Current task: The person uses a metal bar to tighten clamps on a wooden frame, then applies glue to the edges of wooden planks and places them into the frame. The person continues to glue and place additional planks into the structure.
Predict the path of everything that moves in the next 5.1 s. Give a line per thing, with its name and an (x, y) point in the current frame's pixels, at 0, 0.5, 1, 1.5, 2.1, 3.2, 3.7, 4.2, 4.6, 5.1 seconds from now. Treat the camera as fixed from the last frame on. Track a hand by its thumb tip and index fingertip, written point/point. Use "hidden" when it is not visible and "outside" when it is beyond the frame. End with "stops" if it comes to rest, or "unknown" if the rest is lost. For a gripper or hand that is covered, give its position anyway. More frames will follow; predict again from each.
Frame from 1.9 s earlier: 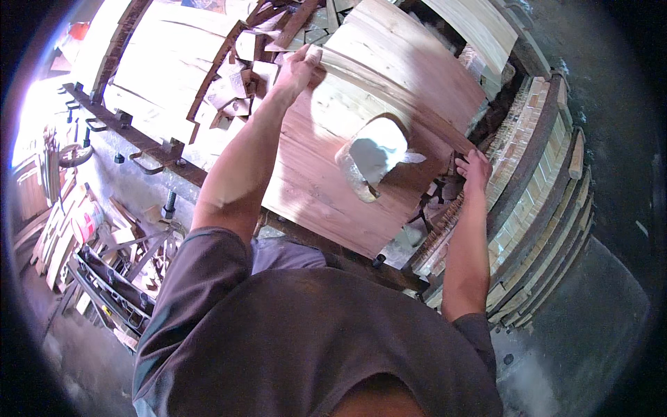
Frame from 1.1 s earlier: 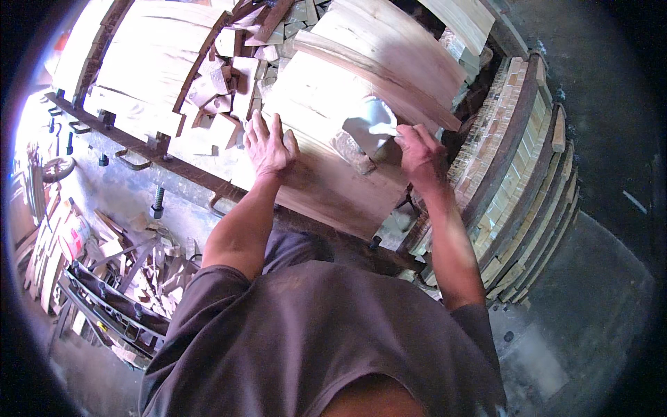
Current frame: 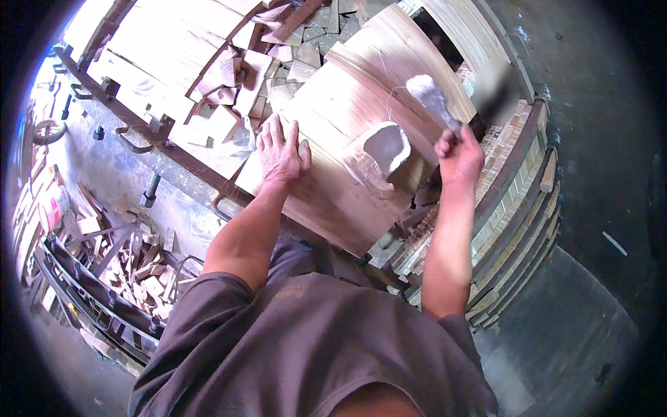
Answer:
glue brush: (436, 104) (379, 66) (436, 129) (461, 161) (443, 129) (456, 146) (411, 96) (400, 92) (474, 166) (455, 155)
right hand: (466, 125)/(456, 126) (399, 64)/(404, 67) (459, 137)/(461, 140) (480, 173)/(483, 173) (454, 137)/(461, 129) (464, 160)/(471, 152) (421, 106)/(428, 97) (415, 107)/(420, 99) (479, 178)/(485, 174) (459, 172)/(465, 164)

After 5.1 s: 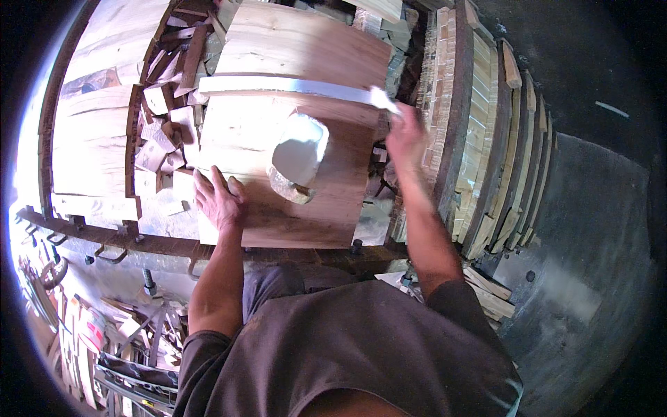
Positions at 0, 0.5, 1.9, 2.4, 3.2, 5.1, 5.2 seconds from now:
narrow wooden plank: (298, 89) (298, 89) (298, 89) (300, 93) (323, 12) outside outside
glue brush: (387, 103) (407, 116) (373, 129) (325, 145) stops
left hand: (231, 182)/(211, 167) (232, 181)/(213, 167) (227, 180)/(206, 167) (221, 102)/(203, 84) (257, 4)/outside (239, 16)/(236, 11) (238, 14)/(233, 7)
right hand: (397, 119)/(398, 107) (421, 128)/(425, 121) (396, 147)/(397, 139) (383, 136)/(397, 122) (387, 47)/(401, 45) (385, 52)/(383, 55) (387, 52)/(386, 54)

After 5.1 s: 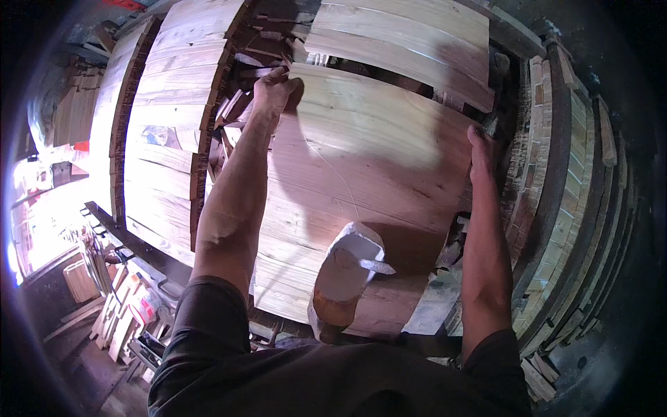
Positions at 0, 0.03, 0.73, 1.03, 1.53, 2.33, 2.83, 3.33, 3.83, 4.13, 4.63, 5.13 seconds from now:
wide wooden plank: (384, 106) (382, 104) (368, 154) (373, 155) (373, 183) (371, 167) stops
glue brush: (376, 267) (376, 267) (376, 267) (376, 267) (376, 267) (353, 264) (377, 257) (395, 259) (397, 262) (399, 264) (405, 250) (285, 162)
left hand: (297, 82)/(295, 74) (294, 80)/(290, 69) (278, 158)/(269, 135) (272, 157)/(266, 126) (267, 180)/(257, 151) (284, 262)/(265, 248) stops
right hand: (471, 128)/(469, 128) (473, 129)/(472, 128) (448, 218)/(465, 199) (464, 212)/(477, 192) (481, 220)/(489, 196) (369, 276)/(365, 266) (409, 266)/(400, 257) (428, 269)/(420, 264) (432, 272)/(424, 271) (433, 275)/(425, 273) (438, 264)/(421, 267) (311, 159)/(318, 150)

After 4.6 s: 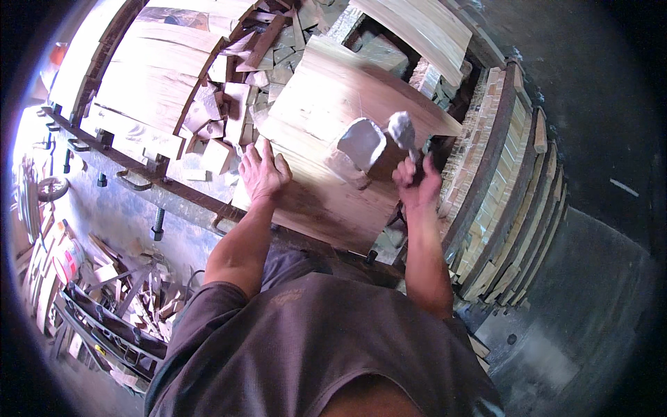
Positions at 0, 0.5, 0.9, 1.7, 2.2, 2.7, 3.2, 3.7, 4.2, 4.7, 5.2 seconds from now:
glue brush: (406, 139) (350, 48) (423, 99) (418, 88) (327, 31) (446, 121) (469, 132) (412, 85) (373, 49) (369, 165) (375, 161)
left hand: (280, 158)/(264, 139) (281, 158)/(265, 140) (279, 158)/(263, 140) (278, 159)/(263, 142) (280, 160)/(265, 142) (278, 159)/(262, 140) (277, 159)/(263, 141) (277, 159)/(261, 142) (280, 162)/(265, 144) (274, 152)/(259, 132) (316, 65)/(313, 49)
right hand: (430, 153)/(417, 154) (379, 49)/(378, 48) (446, 107)/(447, 105) (434, 85)/(438, 87) (349, 28)/(354, 35) (470, 129)/(466, 134) (490, 142)/(489, 145) (435, 87)/(437, 90) (407, 55)/(402, 58) (383, 179)/(380, 167) (429, 128)/(435, 123)

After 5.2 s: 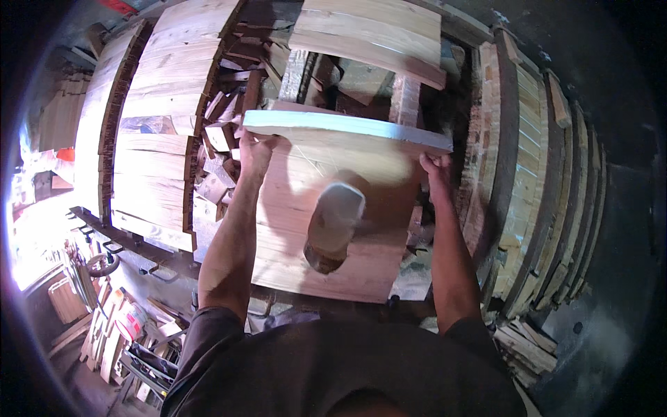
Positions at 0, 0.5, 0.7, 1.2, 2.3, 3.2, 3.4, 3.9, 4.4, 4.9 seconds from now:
wide wooden plank: (348, 138) (357, 84) (360, 84) (358, 80) (363, 81) (360, 127) stops
cut plastic glue jug: (333, 226) (333, 226) (333, 226) (333, 226) (333, 226) (333, 226) (333, 226) (334, 226) (460, 217) (532, 212)
left hand: (276, 135)/(268, 118) (291, 81)/(283, 71) (296, 95)/(278, 75) (287, 92)/(278, 75) (280, 95)/(262, 81) unknown
right hand: (423, 153)/(430, 142) (422, 107)/(434, 106) (418, 115)/(441, 111) (409, 115)/(440, 104) (417, 112)/(446, 105) (403, 257)/(411, 248) (398, 264)/(406, 255) (321, 256)/(325, 232) (480, 249)/(498, 227) (538, 224)/(547, 216)

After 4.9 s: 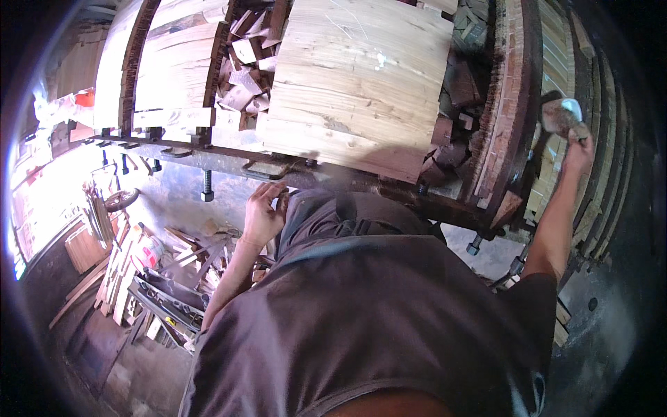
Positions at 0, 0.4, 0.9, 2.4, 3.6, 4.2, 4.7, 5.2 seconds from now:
left hand: (283, 196)/(285, 185) (273, 124)/(268, 115) (286, 73)/(276, 64) (270, 107)/(271, 102) (264, 131)/(264, 125) (267, 133)/(268, 125) (266, 130)/(262, 125) (274, 53)/(275, 52)
right hand: (570, 129)/(578, 123) (556, 132)/(567, 130) (429, 102)/(430, 100) (437, 108)/(438, 108) (426, 159)/(424, 157) (425, 163)/(423, 159) (425, 159)/(424, 152) (449, 79)/(446, 78)

